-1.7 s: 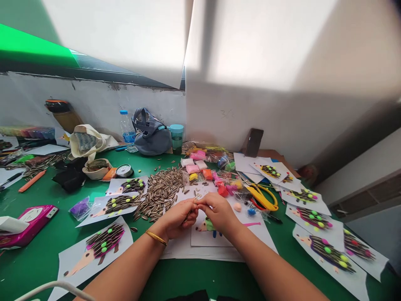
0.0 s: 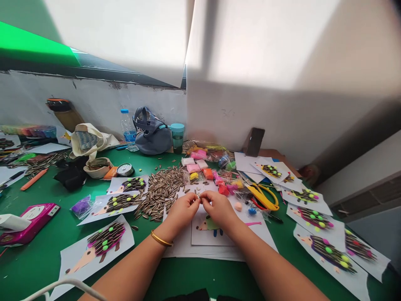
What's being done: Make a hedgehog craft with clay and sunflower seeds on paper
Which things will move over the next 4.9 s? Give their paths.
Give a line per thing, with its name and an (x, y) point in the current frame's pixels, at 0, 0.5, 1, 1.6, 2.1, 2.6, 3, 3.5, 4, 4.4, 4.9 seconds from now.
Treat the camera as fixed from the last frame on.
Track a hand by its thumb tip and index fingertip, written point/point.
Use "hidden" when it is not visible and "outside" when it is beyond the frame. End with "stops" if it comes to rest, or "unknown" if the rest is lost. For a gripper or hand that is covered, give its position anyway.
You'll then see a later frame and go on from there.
sunflower seed: (200, 198) hidden hidden (202, 197) (211, 221) (210, 221) (210, 221) (210, 220) (210, 221) hidden hidden
left hand: (199, 200)/(199, 205) (197, 198)/(196, 204) (200, 196)/(200, 202) (202, 196)/(200, 202) (198, 207)/(201, 206) stops
right hand: (204, 200)/(198, 201) (208, 198)/(204, 198) (204, 197)/(200, 197) (204, 199)/(202, 197) (217, 220)/(212, 219) (214, 220)/(211, 221) stops

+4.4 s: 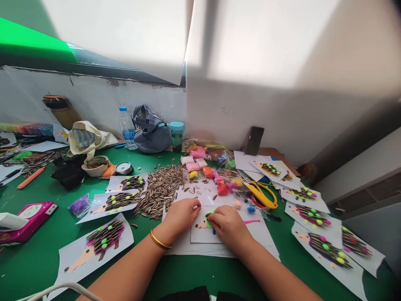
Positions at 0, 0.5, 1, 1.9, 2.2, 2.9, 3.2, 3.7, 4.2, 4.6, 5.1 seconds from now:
handful of sunflower seeds: hidden hidden hidden (193, 219) (191, 220) (184, 202) (184, 203) hidden hidden hidden hidden
left hand: (198, 208)/(200, 208) (198, 208)/(200, 209) (198, 207)/(200, 207) (196, 193)/(205, 205) (195, 191)/(203, 206) (181, 188)/(189, 187) (184, 187)/(189, 188) (194, 191)/(190, 198) (193, 200)/(191, 201) (193, 198)/(192, 199) (195, 193)/(195, 201)
right hand: (211, 219)/(208, 221) (212, 218)/(208, 220) (212, 218)/(208, 219) (202, 213)/(197, 211) (198, 212)/(194, 211) (197, 198)/(192, 194) (197, 193)/(193, 194) (194, 193)/(190, 194) (193, 198)/(192, 200) (195, 196)/(192, 197) (196, 193)/(193, 196)

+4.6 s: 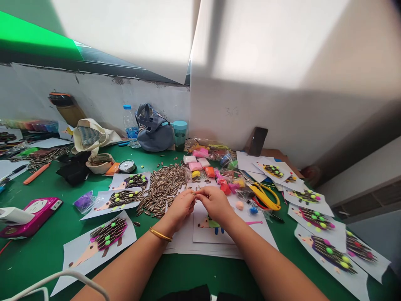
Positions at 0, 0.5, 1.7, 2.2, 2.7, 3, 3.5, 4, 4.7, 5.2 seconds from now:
sunflower seed: hidden hidden (202, 192) (209, 199) (217, 206) (222, 210) (221, 212) (212, 222) stops
left hand: (196, 197)/(195, 199) (198, 192)/(197, 200) (201, 196)/(202, 199) (201, 198)/(205, 198) (201, 211)/(206, 211) (202, 214)/(205, 216) stops
right hand: (197, 196)/(194, 196) (199, 193)/(196, 196) (203, 193)/(201, 191) (213, 192)/(206, 191) (225, 204)/(220, 206) (224, 211)/(219, 212) (223, 213)/(218, 214) (217, 224)/(212, 226) stops

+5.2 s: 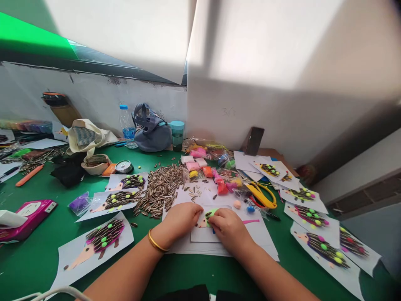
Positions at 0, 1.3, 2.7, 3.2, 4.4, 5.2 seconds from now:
left hand: (199, 213)/(203, 214) (206, 197)/(204, 203) (199, 202)/(197, 204) (200, 197)/(200, 204) (197, 196)/(199, 195) (202, 196)/(199, 201)
right hand: (214, 222)/(209, 224) (207, 201)/(203, 204) (200, 199)/(197, 201) (201, 197)/(197, 199) (205, 195)/(203, 198) (202, 200)/(199, 201)

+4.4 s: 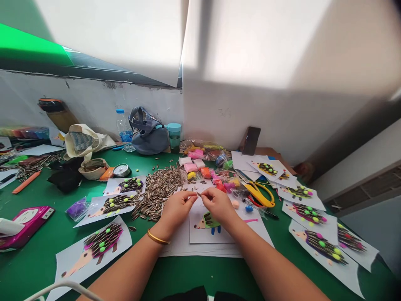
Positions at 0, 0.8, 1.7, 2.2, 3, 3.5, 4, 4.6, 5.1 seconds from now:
sunflower seed: (199, 194) (199, 197) (211, 226) stops
left hand: (195, 197)/(197, 196) (200, 197)/(197, 202) (197, 203)/(198, 207) (196, 204)/(197, 207) (197, 204)/(197, 207) (196, 204)/(197, 207) (196, 205)/(197, 207) (195, 214)/(201, 214) (195, 214)/(201, 214)
right hand: (203, 197)/(201, 199) (200, 201)/(197, 202) (216, 227)/(211, 228) (215, 226)/(213, 228) (214, 226)/(212, 228) (218, 224)/(215, 226) (219, 222)/(217, 224) (213, 209)/(209, 211) (212, 212)/(209, 214)

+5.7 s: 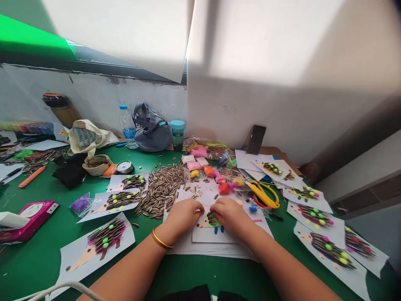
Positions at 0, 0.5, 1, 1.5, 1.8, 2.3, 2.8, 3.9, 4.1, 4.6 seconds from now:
sunflower seed: hidden hidden hidden hidden hidden (199, 202) (200, 196) hidden hidden (196, 192)
left hand: (199, 213)/(204, 213) (198, 212)/(204, 213) (199, 212)/(204, 213) (203, 200)/(205, 199) (194, 186)/(208, 200) (199, 190)/(204, 206) (204, 197)/(202, 205) (198, 199)/(197, 202) (199, 194)/(197, 201) (196, 195)/(196, 199)
right hand: (216, 212)/(211, 212) (217, 212)/(212, 212) (216, 212)/(211, 213) (217, 205)/(210, 203) (204, 206)/(198, 204) (204, 204)/(203, 206) (203, 200)/(200, 196) (197, 195)/(195, 197) (198, 193)/(195, 194) (199, 193)/(196, 195)

